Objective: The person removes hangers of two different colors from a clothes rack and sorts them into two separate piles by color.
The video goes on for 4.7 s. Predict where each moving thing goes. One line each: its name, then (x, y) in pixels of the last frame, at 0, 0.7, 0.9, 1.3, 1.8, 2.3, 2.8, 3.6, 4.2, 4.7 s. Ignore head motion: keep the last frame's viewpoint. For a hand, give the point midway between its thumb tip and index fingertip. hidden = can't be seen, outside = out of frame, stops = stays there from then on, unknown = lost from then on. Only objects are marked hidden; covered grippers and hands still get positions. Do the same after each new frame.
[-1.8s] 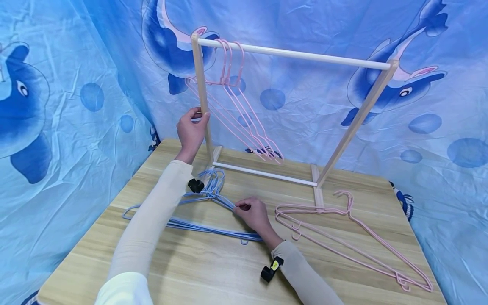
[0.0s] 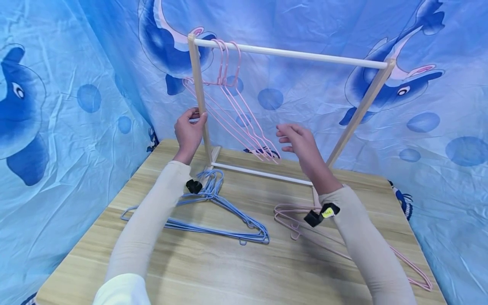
pink hanger: (238, 111) (238, 111) (239, 111) (242, 110) (252, 100) (273, 105) (299, 128) (327, 164) (354, 201) (349, 221)
right hand: (273, 126) (249, 113) (247, 114) (252, 110) (265, 102) (290, 111) (317, 135) (353, 172) (381, 209) (380, 226)

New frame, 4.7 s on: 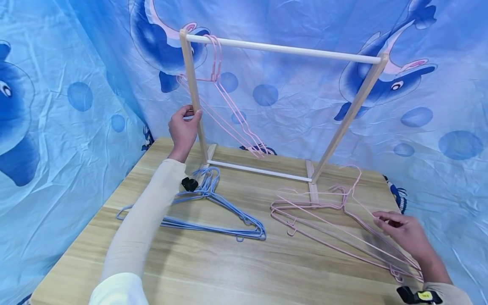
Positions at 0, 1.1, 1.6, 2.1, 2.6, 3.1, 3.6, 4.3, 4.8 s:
pink hanger: (345, 216) (340, 227) stops
right hand: (374, 220) (365, 230) (366, 230) (361, 206) (328, 165) (282, 124) (249, 113) (232, 114) (236, 108)

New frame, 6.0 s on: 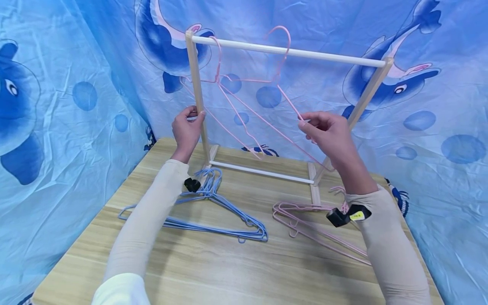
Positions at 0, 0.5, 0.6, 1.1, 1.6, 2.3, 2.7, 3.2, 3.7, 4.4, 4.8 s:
pink hanger: (276, 110) (298, 135) (301, 141) (320, 163) (350, 189) (356, 219) (348, 228) (345, 232) stops
right hand: (295, 119) (319, 144) (322, 150) (347, 173) (381, 202) (386, 231) (379, 236) (374, 237) (372, 238) (362, 214) (336, 183)

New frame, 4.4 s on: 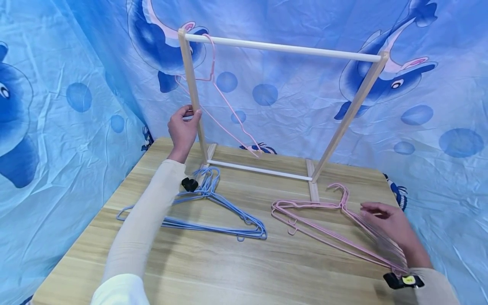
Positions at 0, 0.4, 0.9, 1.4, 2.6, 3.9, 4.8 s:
pink hanger: (217, 107) (217, 107) (217, 107) (217, 107) (221, 106) (255, 116) (303, 151)
right hand: (361, 211) (334, 180) (300, 145) (265, 123) (232, 110) (276, 126) (331, 163)

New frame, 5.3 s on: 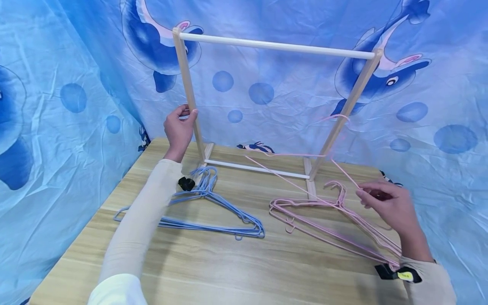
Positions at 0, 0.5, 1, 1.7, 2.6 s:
pink hanger: (323, 178) (351, 203) (350, 214) (343, 221) (341, 226)
right hand: (358, 192) (385, 214) (384, 223) (373, 227) (369, 230)

